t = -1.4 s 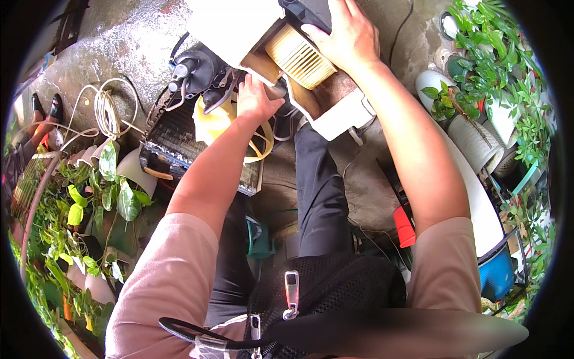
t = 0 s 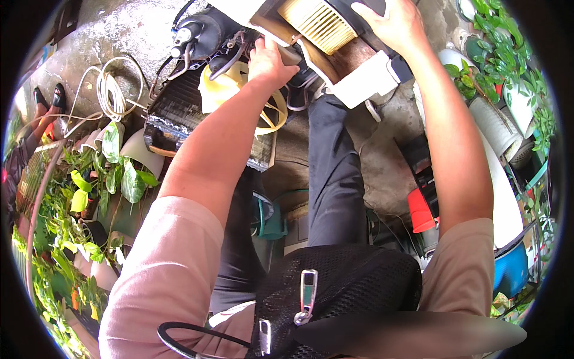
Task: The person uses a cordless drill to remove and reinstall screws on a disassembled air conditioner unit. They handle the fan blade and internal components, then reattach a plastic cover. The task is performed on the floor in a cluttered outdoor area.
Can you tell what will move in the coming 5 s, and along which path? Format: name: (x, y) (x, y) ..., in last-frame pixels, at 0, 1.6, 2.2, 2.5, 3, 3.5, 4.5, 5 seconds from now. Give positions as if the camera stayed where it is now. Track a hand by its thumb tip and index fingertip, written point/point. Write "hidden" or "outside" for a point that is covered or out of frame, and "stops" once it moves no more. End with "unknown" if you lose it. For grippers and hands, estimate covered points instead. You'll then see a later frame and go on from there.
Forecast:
opened window air conditioner unit: (265, 58) (281, 69) (291, 59) (284, 52) (289, 51) (288, 48) (293, 37) (269, 45)
left hand: (295, 68)/(270, 49) (289, 52)/(289, 41) (291, 181)/(292, 164) (265, 152)/(253, 125) (259, 133)/(226, 108) (286, 129)/(254, 122) (245, 153)/(226, 145) (167, 115)/(149, 114)
right hand: (362, 5)/outside (370, 3)/outside (371, 2)/outside (375, 1)/outside (371, 1)/outside outside outside (372, 10)/outside

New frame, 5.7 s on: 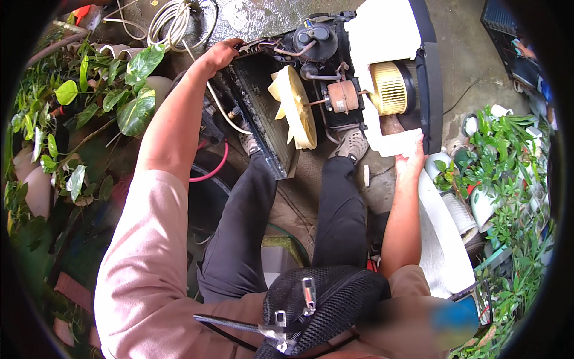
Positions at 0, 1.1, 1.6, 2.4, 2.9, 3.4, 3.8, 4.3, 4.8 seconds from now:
opened window air conditioner unit: (334, 85) (310, 54) (305, 41) (310, 34) stops
left hand: (237, 56)/(244, 44) (237, 119)/(240, 105) (252, 130)/(251, 125) (292, 253)/(292, 255) (369, 220)/(359, 219) (417, 200)/(408, 204) (412, 76)/(397, 76) (357, 67)/(342, 76) (331, 30)/(301, 28)
right hand: (419, 134)/(423, 136) outside (367, 15)/outside (318, 9)/outside (351, 6)/outside (328, 1)/outside outside outside outside

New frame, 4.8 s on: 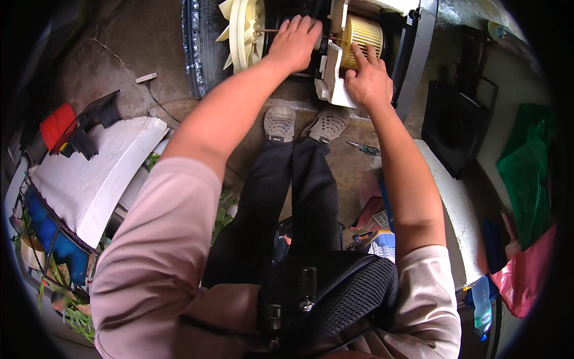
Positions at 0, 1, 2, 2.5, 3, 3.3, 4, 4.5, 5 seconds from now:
left hand: (306, 52)/(317, 24) (285, 127)/(275, 107) (259, 133)/(252, 119) (253, 58)/(236, 49) (249, 67)/(235, 63) (243, 68)/(227, 62) (240, 57)/(224, 52) (245, 31)/(234, 29) (293, 50)/(300, 31)
right hand: (354, 71)/(357, 45) (375, 70)/(370, 43) (364, 66)/(367, 39) (359, 66)/(362, 43) (351, 68)/(352, 59) (344, 72)/(348, 67) (347, 75)/(356, 57) (351, 70)/(365, 63) (340, 76)/(346, 76)

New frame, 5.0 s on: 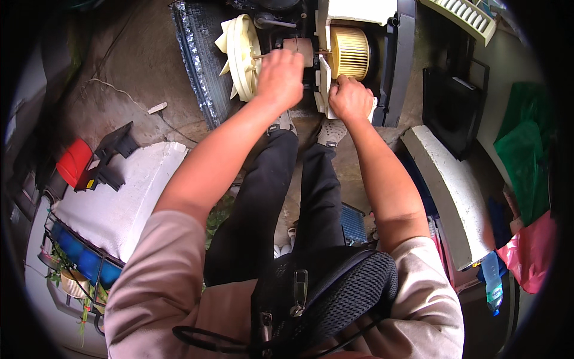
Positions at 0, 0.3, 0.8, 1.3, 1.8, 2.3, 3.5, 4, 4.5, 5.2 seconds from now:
left hand: (289, 73)/(292, 54) (301, 63)/(305, 38) (298, 63)/(298, 43) (299, 65)/(302, 39) (227, 177)/(222, 173) (203, 258)/(200, 255) (165, 213)/(161, 207) (244, 253)/(243, 250) (226, 227)/(225, 223) unknown
right hand: (335, 87)/(340, 85) (333, 87)/(339, 85) (334, 85)/(341, 79) (331, 86)/(338, 82) (351, 86)/(354, 82) (404, 183)/(406, 178) (420, 242)/(422, 241) (417, 186)/(413, 180) (318, 174)/(315, 168) unknown

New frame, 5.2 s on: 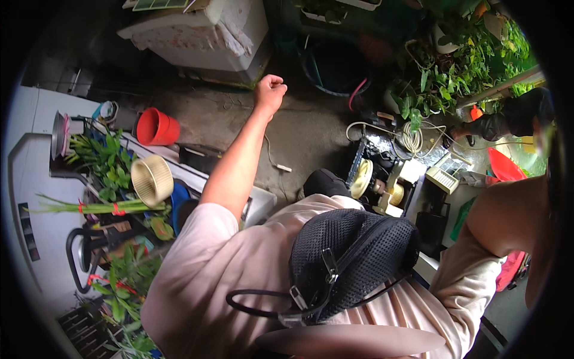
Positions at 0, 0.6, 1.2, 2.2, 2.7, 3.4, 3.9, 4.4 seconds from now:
blue and orange cordless drill: hidden outside outside (350, 4) (413, 147) (385, 198) (363, 199) (364, 196)
left hand: (285, 86)/(282, 82) outside outside (293, 5)/(290, 8) (371, 148)/(366, 149) (372, 185)/(368, 187) (362, 186)/(362, 188) (360, 186)/(361, 187)
right hand: (335, 306)/outside outside (421, 75)/(439, 69) (348, 176)/(357, 175) (359, 176)/(374, 165) (369, 199)/(373, 203) stops

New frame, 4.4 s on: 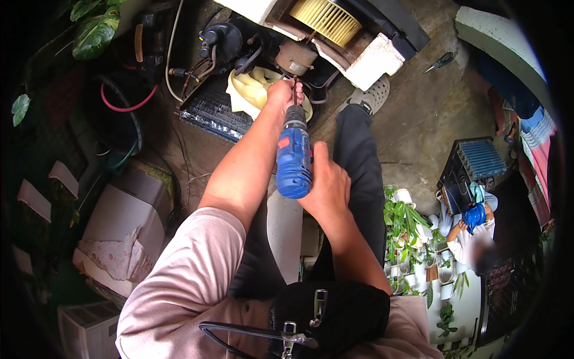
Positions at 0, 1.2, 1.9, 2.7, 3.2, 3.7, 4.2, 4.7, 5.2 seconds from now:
blue and orange cordless drill: (294, 159) (319, 147) (319, 163) (324, 173) (291, 114) (285, 82) (291, 86) (288, 84) (289, 81)
left hand: (292, 81)/(296, 80) (293, 79)/(299, 79) (297, 77)/(302, 79) (272, 74)/(274, 73) (267, 62)/(276, 62) stops
right hand: (293, 169)/(314, 155) (308, 155)/(327, 132) (305, 164)/(320, 152) (306, 171)/(313, 148) (281, 128)/(294, 107) (276, 98)/(287, 86) (282, 98)/(291, 90) (285, 98)/(291, 87) (283, 96)/(292, 83)

